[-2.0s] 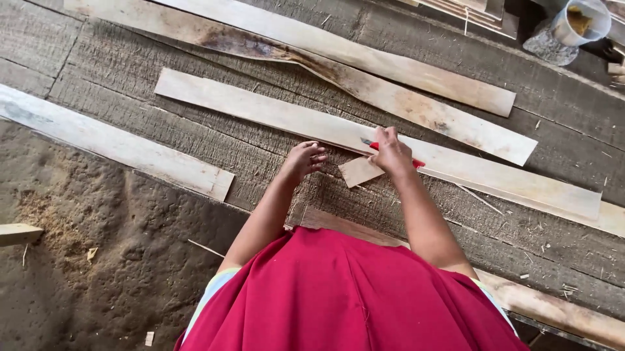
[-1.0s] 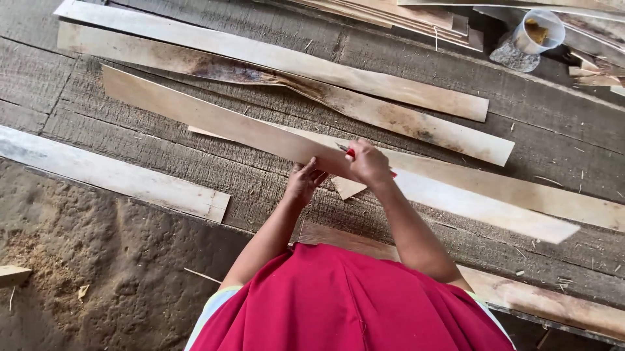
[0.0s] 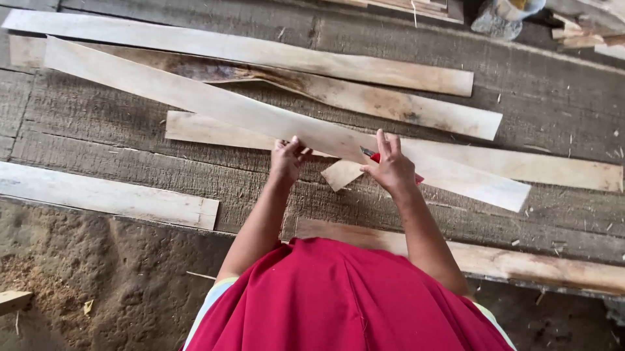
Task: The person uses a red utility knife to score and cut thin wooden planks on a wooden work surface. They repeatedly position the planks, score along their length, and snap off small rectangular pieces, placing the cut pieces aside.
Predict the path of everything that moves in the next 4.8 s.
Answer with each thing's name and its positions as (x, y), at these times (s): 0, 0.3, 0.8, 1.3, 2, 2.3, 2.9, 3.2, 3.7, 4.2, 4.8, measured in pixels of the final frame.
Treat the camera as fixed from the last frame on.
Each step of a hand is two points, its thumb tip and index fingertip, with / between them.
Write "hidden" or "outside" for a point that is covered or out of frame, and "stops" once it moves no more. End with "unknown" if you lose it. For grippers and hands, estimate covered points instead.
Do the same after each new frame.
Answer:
red utility knife: (379, 159) (405, 166) (476, 186) (435, 144) (406, 68) (391, 68) (336, 121) (299, 92) (251, 46) (264, 25) (227, 12)
pale smooth veneer strip: (288, 128) (264, 122) (245, 102) (267, 59) (216, 11) (214, 5) (214, 5) (214, 5) (214, 5) (214, 5) outside
left hand: (295, 138)/(291, 137) (274, 134)/(270, 131) (245, 112)/(236, 109) (304, 84)/(276, 72) (301, 44)/(285, 26) (306, 57)/(295, 40) (309, 147)/(302, 130) (274, 141)/(270, 123) (223, 95)/(219, 71) (220, 29)/(211, 20) (206, 17)/(191, 10)
right hand: (361, 168)/(380, 132) (395, 169)/(405, 150) (467, 170)/(486, 164) (440, 122)/(446, 122) (401, 50)/(410, 49) (386, 54)/(401, 50) (329, 113)/(330, 113) (294, 88)/(295, 94) (245, 54)/(251, 60) (257, 33)/(265, 38) (221, 22)/(228, 29)

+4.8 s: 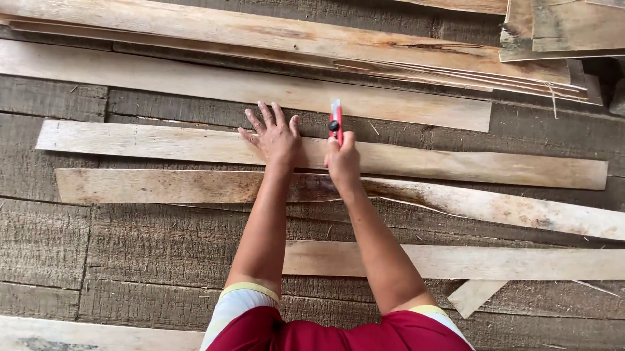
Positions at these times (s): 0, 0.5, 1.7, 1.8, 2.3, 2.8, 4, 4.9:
red utility knife: (336, 124) (350, 123) (376, 123) (380, 124) (443, 166) (536, 206) (404, 130) (363, 123)
pale smooth veneer strip: (239, 85) (220, 85) (273, 92) (292, 89) (394, 101) (493, 141) (352, 105) (262, 87)
left hand: (296, 116)/(274, 105) (293, 117)/(267, 103) (312, 124)/(302, 113) (320, 126)/(307, 108) (383, 189)/(360, 144) (332, 176)/(352, 156) (322, 136)/(306, 117) (310, 122)/(292, 104)
right hand: (331, 139)/(334, 141) (342, 139)/(349, 139) (375, 140)/(388, 145) (380, 143)/(393, 135) (412, 191)/(426, 171) (508, 191)/(503, 186) (397, 144)/(401, 145) (353, 140)/(359, 138)

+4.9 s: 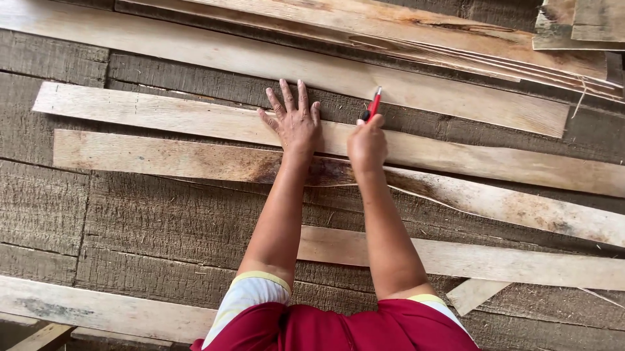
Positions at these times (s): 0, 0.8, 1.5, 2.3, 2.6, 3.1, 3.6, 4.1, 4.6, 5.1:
red utility knife: (373, 107) (347, 101) (334, 99) (342, 104) (355, 104) (363, 112) (367, 160) (429, 149) (499, 221) (504, 254)
pale smooth veneer strip: (269, 61) (218, 55) (207, 51) (182, 45) (167, 43) stops
pale veneer strip with marked end: (332, 138) (332, 138) (332, 138) (332, 138) (332, 138) (332, 138) (328, 149) (356, 180) (429, 239) (485, 267)
left hand: (317, 103)/(300, 82) (301, 92)/(278, 76) (289, 91)/(270, 73) (287, 92)/(261, 71) (284, 89)/(260, 69) (285, 96)/(260, 70) (308, 158)/(304, 117) (358, 159)/(361, 150) (389, 189)/(385, 186) (427, 232)/(434, 211)
right hand: (360, 126)/(368, 124) (337, 124)/(348, 118) (325, 119)/(333, 116) (333, 125)/(343, 121) (347, 123)/(353, 122) (354, 125)/(361, 123) (369, 176)/(376, 169) (410, 166)/(424, 168) (461, 210)/(490, 213) (472, 238)/(488, 242)

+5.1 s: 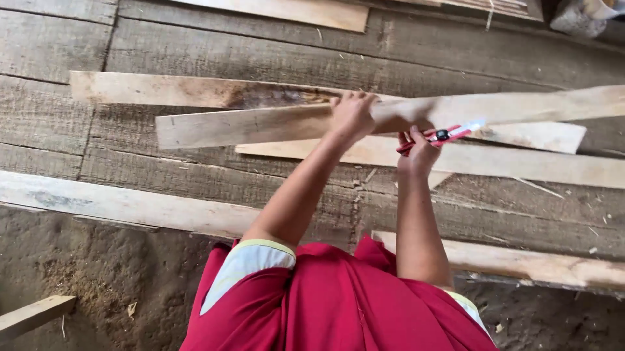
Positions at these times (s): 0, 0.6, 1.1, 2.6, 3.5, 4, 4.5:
red utility knife: (439, 137) (439, 133) (442, 130) (424, 97) (506, 98) (437, 105) (463, 88)
pale veneer strip with marked end: (405, 113) (437, 117) (449, 115) (459, 9) (370, 52) (437, 79) (500, 58)
left hand: (371, 117)/(376, 100) (365, 143)/(367, 106) (361, 143)/(362, 117) (469, 8)/(459, 19) (396, 66)/(377, 64) (383, 96)/(384, 92) (371, 103)/(369, 97)
right hand: (413, 127)/(426, 129) (415, 145)/(425, 138) (423, 137)/(425, 142) (392, 127)/(450, 76) (496, 108)/(506, 103) (432, 117)/(438, 112) (464, 100)/(467, 99)

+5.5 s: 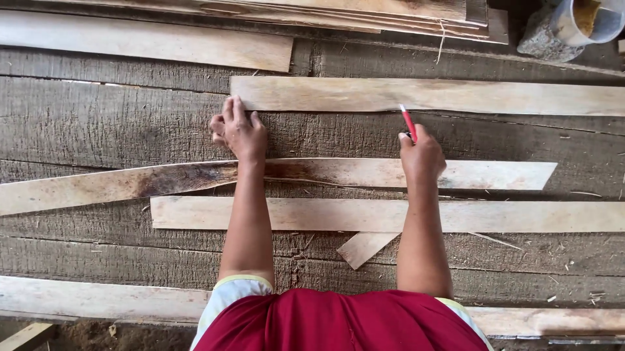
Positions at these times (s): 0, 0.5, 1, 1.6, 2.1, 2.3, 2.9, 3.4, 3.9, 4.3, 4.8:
red utility knife: (408, 124) (454, 122) (467, 112) (456, 101) (434, 94) (433, 97) (412, 96) (383, 128) (353, 162) (348, 187) (360, 214)
pale veneer strip with marked end: (478, 97) (512, 96) (523, 89) (518, 80) (510, 78) (508, 78) (508, 80) (541, 73) stops
left hand: (251, 113)/(236, 98) (302, 117)/(294, 98) (317, 106)/(312, 87) (328, 93)/(319, 72) (326, 97)/(318, 74) (327, 97)/(319, 72) (328, 94)/(322, 69) (303, 104)/(309, 86) (306, 194)/(302, 169) (287, 213)/(286, 187) (282, 221)/(287, 193)
right hand: (402, 139)/(411, 130) (444, 134)/(454, 132) (458, 122)/(466, 124) (446, 112)/(452, 116) (423, 106)/(431, 105) (423, 107)/(431, 103) (403, 105)/(410, 99) (372, 139)/(383, 137) (363, 176)/(364, 164) (342, 203)/(352, 199) (353, 233)/(372, 228)

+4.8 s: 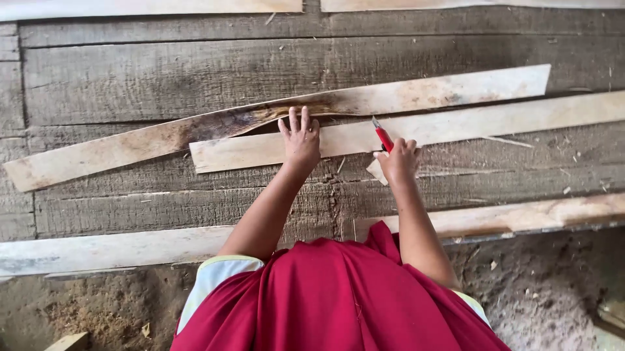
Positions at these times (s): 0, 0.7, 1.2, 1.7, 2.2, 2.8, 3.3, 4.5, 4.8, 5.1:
red utility knife: (383, 137) (406, 138) (385, 118) (376, 120) (371, 99) (365, 93) (402, 74) (347, 65) (336, 77) (331, 74)
dark-stained warped veneer strip: (273, 110) (273, 110) (273, 110) (272, 114) (199, 107) (189, 109) (148, 116) (81, 93) (83, 88) (84, 88)
long pale veneer strip: (415, 130) (424, 119) (434, 130) (415, 135) stops
left hand: (315, 151)/(315, 124) (329, 145)/(336, 107) (343, 152)/(337, 123) (324, 114)/(336, 91) (257, 100)/(256, 82) (334, 92)/(329, 91) (272, 89)/(284, 83) (321, 85)/(314, 58) (323, 82)/(317, 55) (323, 84)/(318, 54)
right hand: (379, 156)/(396, 147) (403, 154)/(410, 147) (391, 135)/(397, 125) (379, 136)/(386, 127) (369, 106)/(380, 104) (362, 105)/(369, 92) (391, 86)/(403, 83) (336, 73)/(344, 81) (328, 87)/(340, 86) (324, 88)/(337, 86)

